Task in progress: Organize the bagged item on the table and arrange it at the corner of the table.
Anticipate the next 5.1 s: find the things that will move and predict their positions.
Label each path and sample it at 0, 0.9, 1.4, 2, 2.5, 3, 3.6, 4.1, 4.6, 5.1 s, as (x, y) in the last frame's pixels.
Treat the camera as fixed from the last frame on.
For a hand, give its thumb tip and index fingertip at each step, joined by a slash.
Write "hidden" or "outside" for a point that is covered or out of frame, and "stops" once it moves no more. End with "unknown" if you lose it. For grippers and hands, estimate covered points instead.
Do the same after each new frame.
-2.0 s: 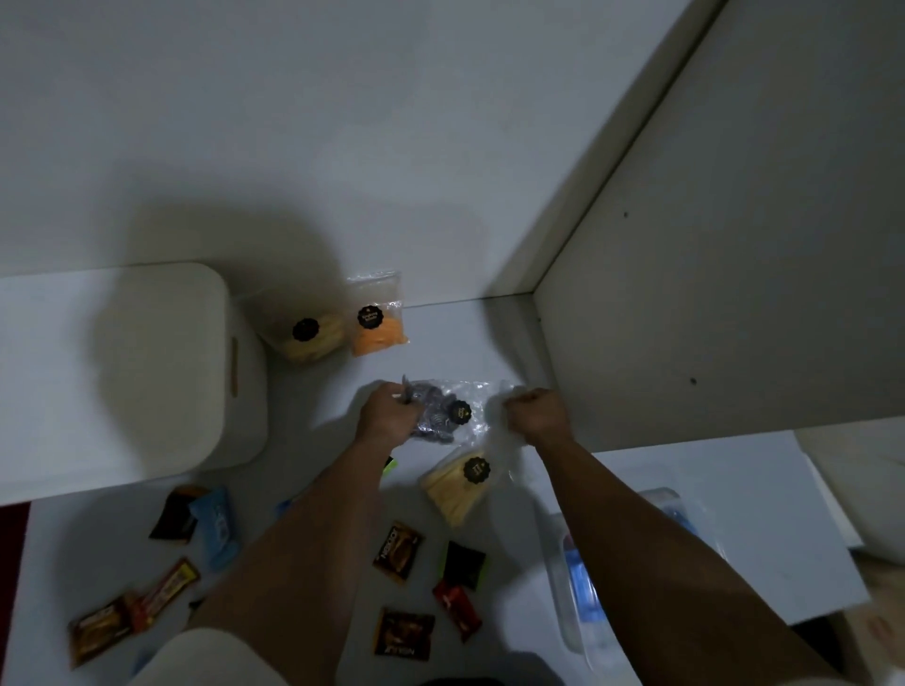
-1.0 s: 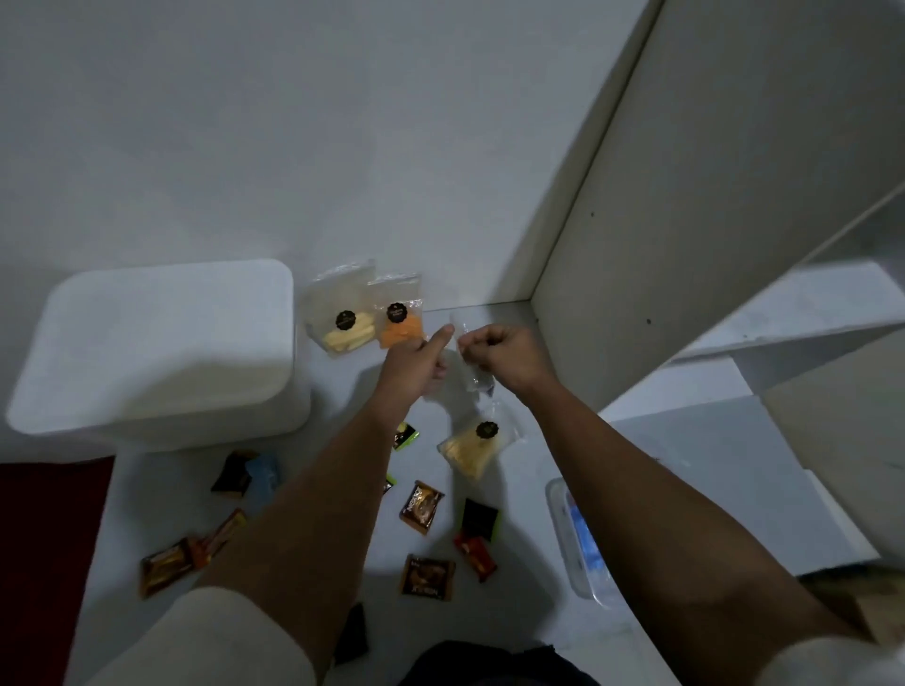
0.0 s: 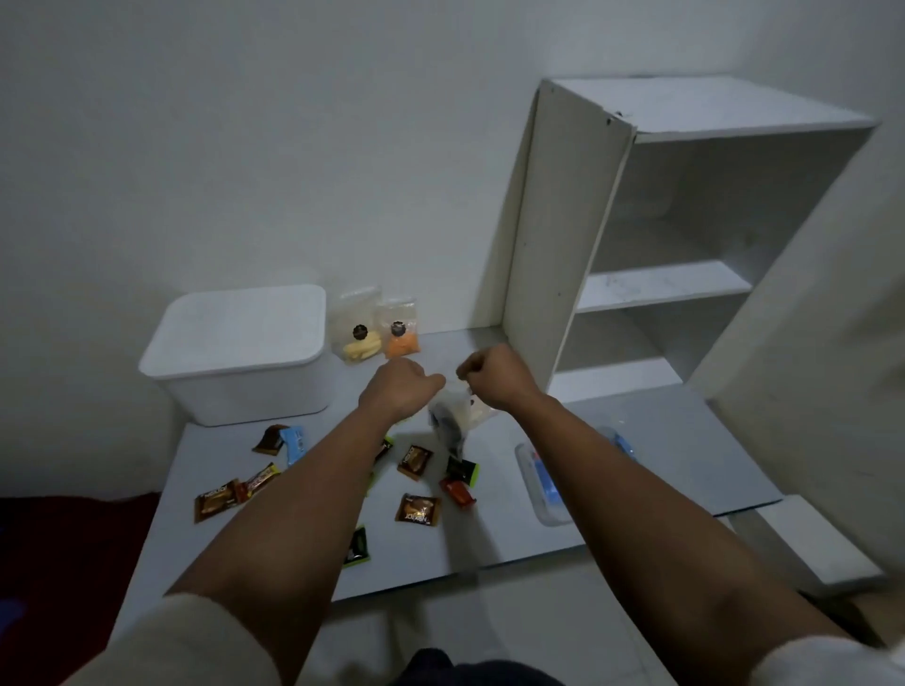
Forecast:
clear zip bag of dark snacks: (450, 416) (570, 420) (582, 421) (518, 411) (432, 373) (403, 368) (426, 377) (424, 354) (430, 319) (427, 313)
left hand: (440, 381)/(417, 390) (546, 359)/(556, 374) (558, 367)/(567, 380) (512, 357)/(512, 367) (424, 323)/(426, 337) (391, 306)/(399, 328) (389, 336)/(408, 344) (405, 331)/(418, 334) (430, 340)/(426, 336) (429, 341)/(413, 351)
right hand: (479, 379)/(462, 380) (587, 371)/(577, 368) (581, 374)/(591, 380) (528, 365)/(541, 368) (458, 323)/(461, 331) (413, 322)/(418, 328) (442, 329)/(440, 338) (445, 349)/(439, 350) (444, 316)/(442, 317) (458, 326)/(459, 326)

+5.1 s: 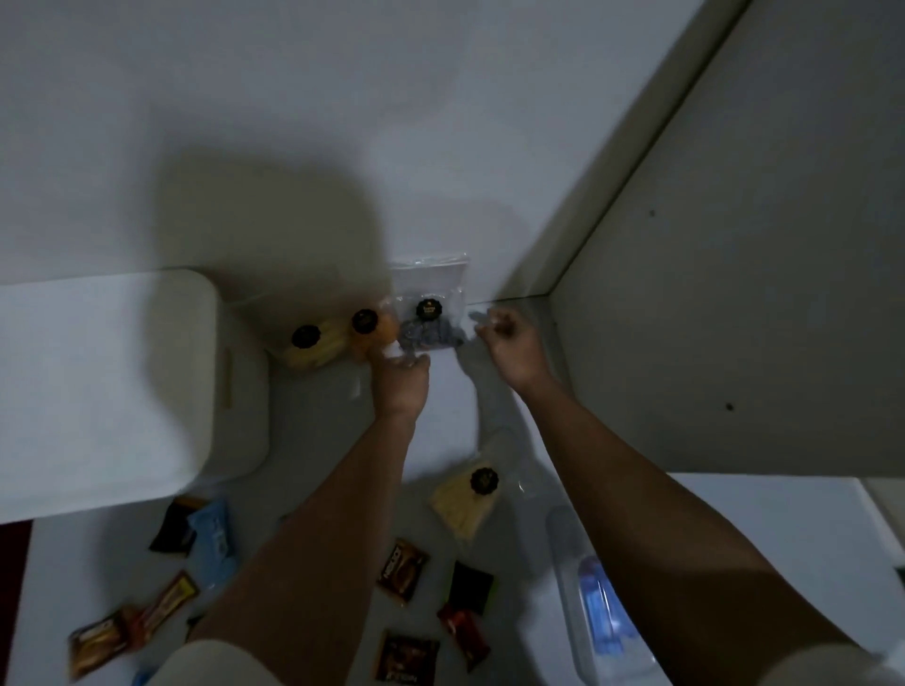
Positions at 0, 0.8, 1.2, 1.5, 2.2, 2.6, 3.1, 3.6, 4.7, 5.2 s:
clear zip bag of thin yellow sticks: (475, 492) (491, 485) (458, 549) (418, 650) outside outside outside outside outside outside
left hand: (428, 358)/(401, 358) (497, 531)/(470, 444) (443, 539)/(444, 536) (388, 645)/(400, 625) outside outside outside outside outside outside
right hand: (480, 333)/(482, 325) (513, 480)/(526, 480) (458, 536)/(465, 546) (405, 648)/(398, 664) outside outside outside outside outside outside

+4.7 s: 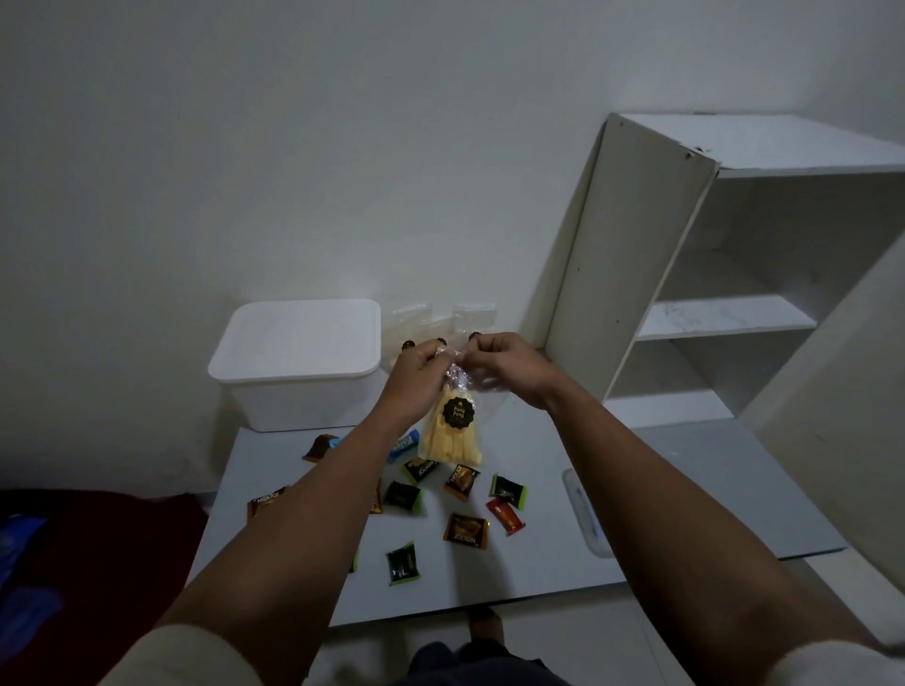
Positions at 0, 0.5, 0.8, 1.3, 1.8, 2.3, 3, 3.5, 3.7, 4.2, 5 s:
clear zip bag of thin yellow sticks: (455, 416) (442, 407) (442, 402) (448, 395) (450, 407) (451, 407) (461, 412) (462, 419) (456, 425) (481, 420) (524, 355)
left hand: (451, 353)/(454, 375) (445, 352)/(451, 365) (441, 348)/(447, 362) (432, 340)/(445, 354) (448, 347)/(456, 362) (461, 354)/(464, 362) (443, 351)/(455, 363) (450, 356)/(461, 373) (449, 356)/(457, 381) (464, 361)/(473, 384) (530, 352)/(518, 359)
right hand: (458, 361)/(464, 369) (458, 359)/(471, 366) (466, 353)/(475, 363) (479, 349)/(480, 357) (465, 357)/(471, 367) (475, 357)/(478, 367) (474, 362)/(477, 370) (474, 368)/(476, 379) (468, 370)/(471, 383) (504, 375)/(506, 384) (539, 348)/(534, 344)

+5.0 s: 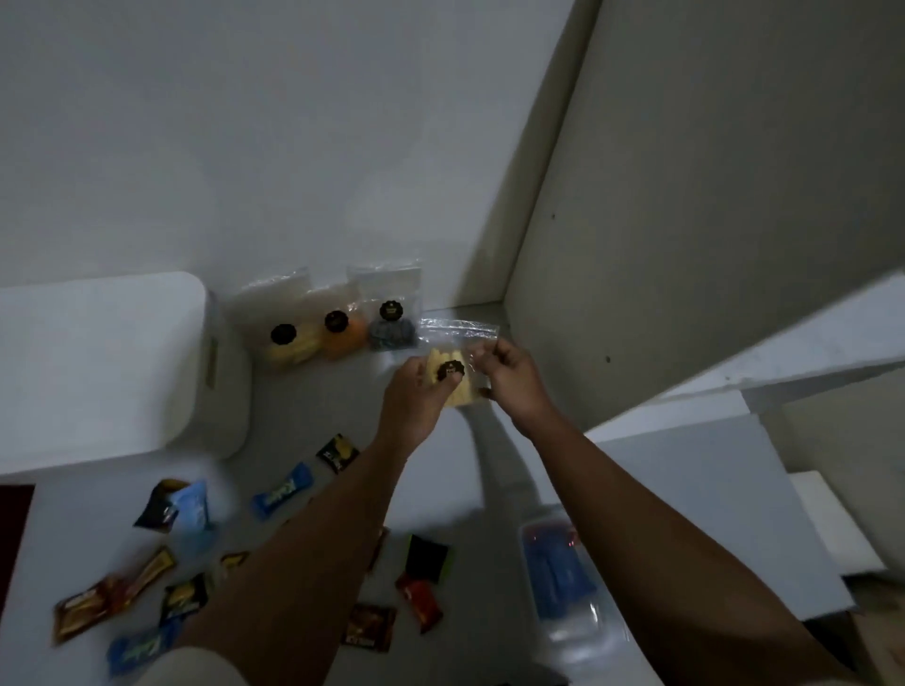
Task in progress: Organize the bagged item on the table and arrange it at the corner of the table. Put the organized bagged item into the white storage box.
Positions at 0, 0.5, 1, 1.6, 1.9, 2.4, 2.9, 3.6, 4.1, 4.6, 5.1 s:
clear zip bag of thin yellow sticks: (455, 366) (442, 313) stops
white storage box lid: (71, 371) (71, 371) (71, 371) (71, 371) (71, 371) (68, 367) (40, 308) (399, 425) (423, 398) stops
left hand: (460, 372)/(445, 374) (446, 325)/(428, 333) (435, 342)/(427, 336) (206, 348)/(206, 329) outside outside outside (271, 462)/(285, 442) (337, 428)/(323, 406) (357, 457)/(302, 421) (335, 483)/(309, 445)
right hand: (478, 358)/(468, 356) (464, 303)/(455, 302) (473, 327)/(488, 311) (291, 354)/(302, 340) (176, 389)/(221, 366) (146, 389)/(171, 388) (178, 362)/(204, 341) (505, 465)/(501, 464) (519, 428)/(514, 434) (505, 436)/(509, 425) (494, 446)/(508, 435)

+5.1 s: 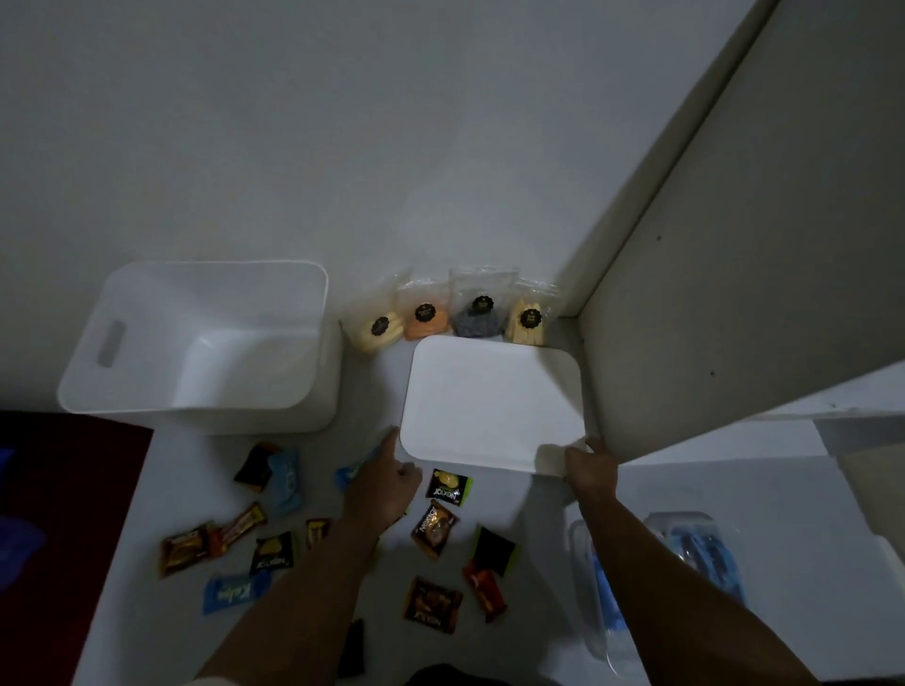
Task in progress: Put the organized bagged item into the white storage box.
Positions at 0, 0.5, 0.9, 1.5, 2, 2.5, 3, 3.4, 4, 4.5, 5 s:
clear zip bag of thick pale yellow snacks: (376, 320) (376, 320) (373, 314) (380, 307) (399, 303) (297, 243) (184, 312) (208, 328) (197, 328) stops
clear zip bag of orange snacks: (426, 311) (426, 311) (424, 310) (425, 318) (449, 317) (388, 259) (243, 298) (248, 325) (260, 334) stops
left hand: (417, 465)/(393, 428) (394, 373)/(358, 348) (391, 331)/(359, 316) (367, 308)/(356, 309) (376, 304)/(384, 318) (252, 239)/(274, 255) (140, 315)/(159, 314) (178, 329)/(185, 325) (174, 311)/(173, 300) (376, 306)/(380, 290) (491, 317)/(464, 297)
right hand: (565, 453)/(577, 445) (459, 370)/(471, 359) (394, 325)/(408, 321) (415, 307)/(439, 305) (460, 311)/(468, 315) (395, 249)/(387, 241) (243, 285)/(234, 286) (252, 312)/(249, 313) (242, 316)/(245, 298) (453, 324)/(452, 316) (549, 313)/(582, 319)

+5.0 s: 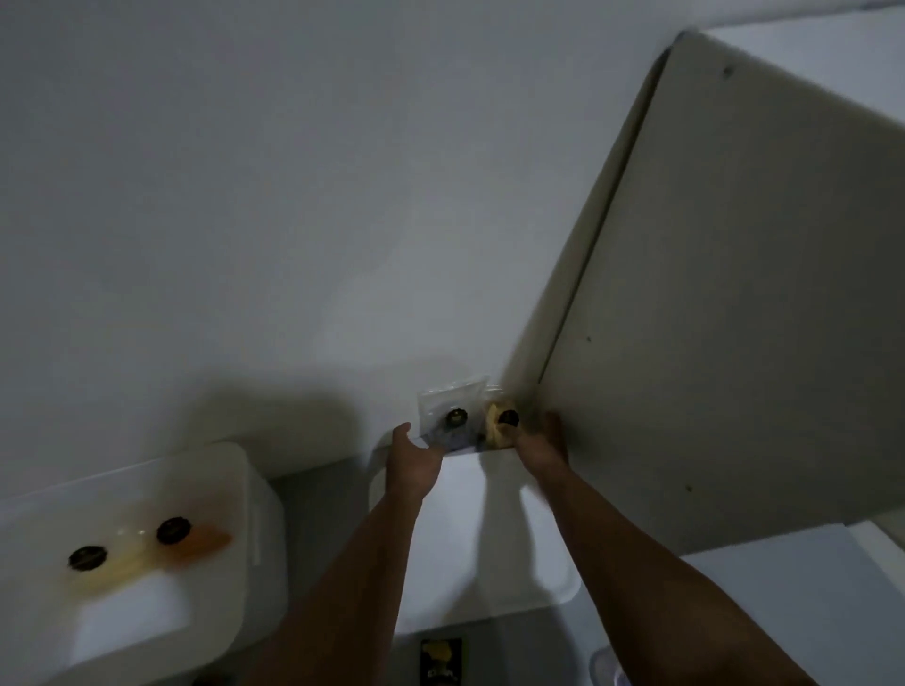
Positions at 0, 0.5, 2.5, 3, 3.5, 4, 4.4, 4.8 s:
clear zip bag of dark snacks: (451, 420) (450, 419) (168, 551) (177, 556) stops
clear zip bag of thin yellow sticks: (503, 420) (490, 422) (202, 540) (214, 544) stops
clear container of light blue packets: (718, 647) (718, 647) (718, 647) (718, 647) (718, 647) (718, 647) (723, 668) outside
left hand: (444, 445)/(411, 426) (434, 426)/(443, 432) (123, 545)/(91, 547) (222, 563)/(240, 547) outside/(568, 668) outside outside outside
right hand: (503, 424)/(538, 417) (505, 416)/(505, 421) (208, 530)/(230, 522) (345, 591)/(340, 581) (750, 671)/(734, 663) outside outside outside

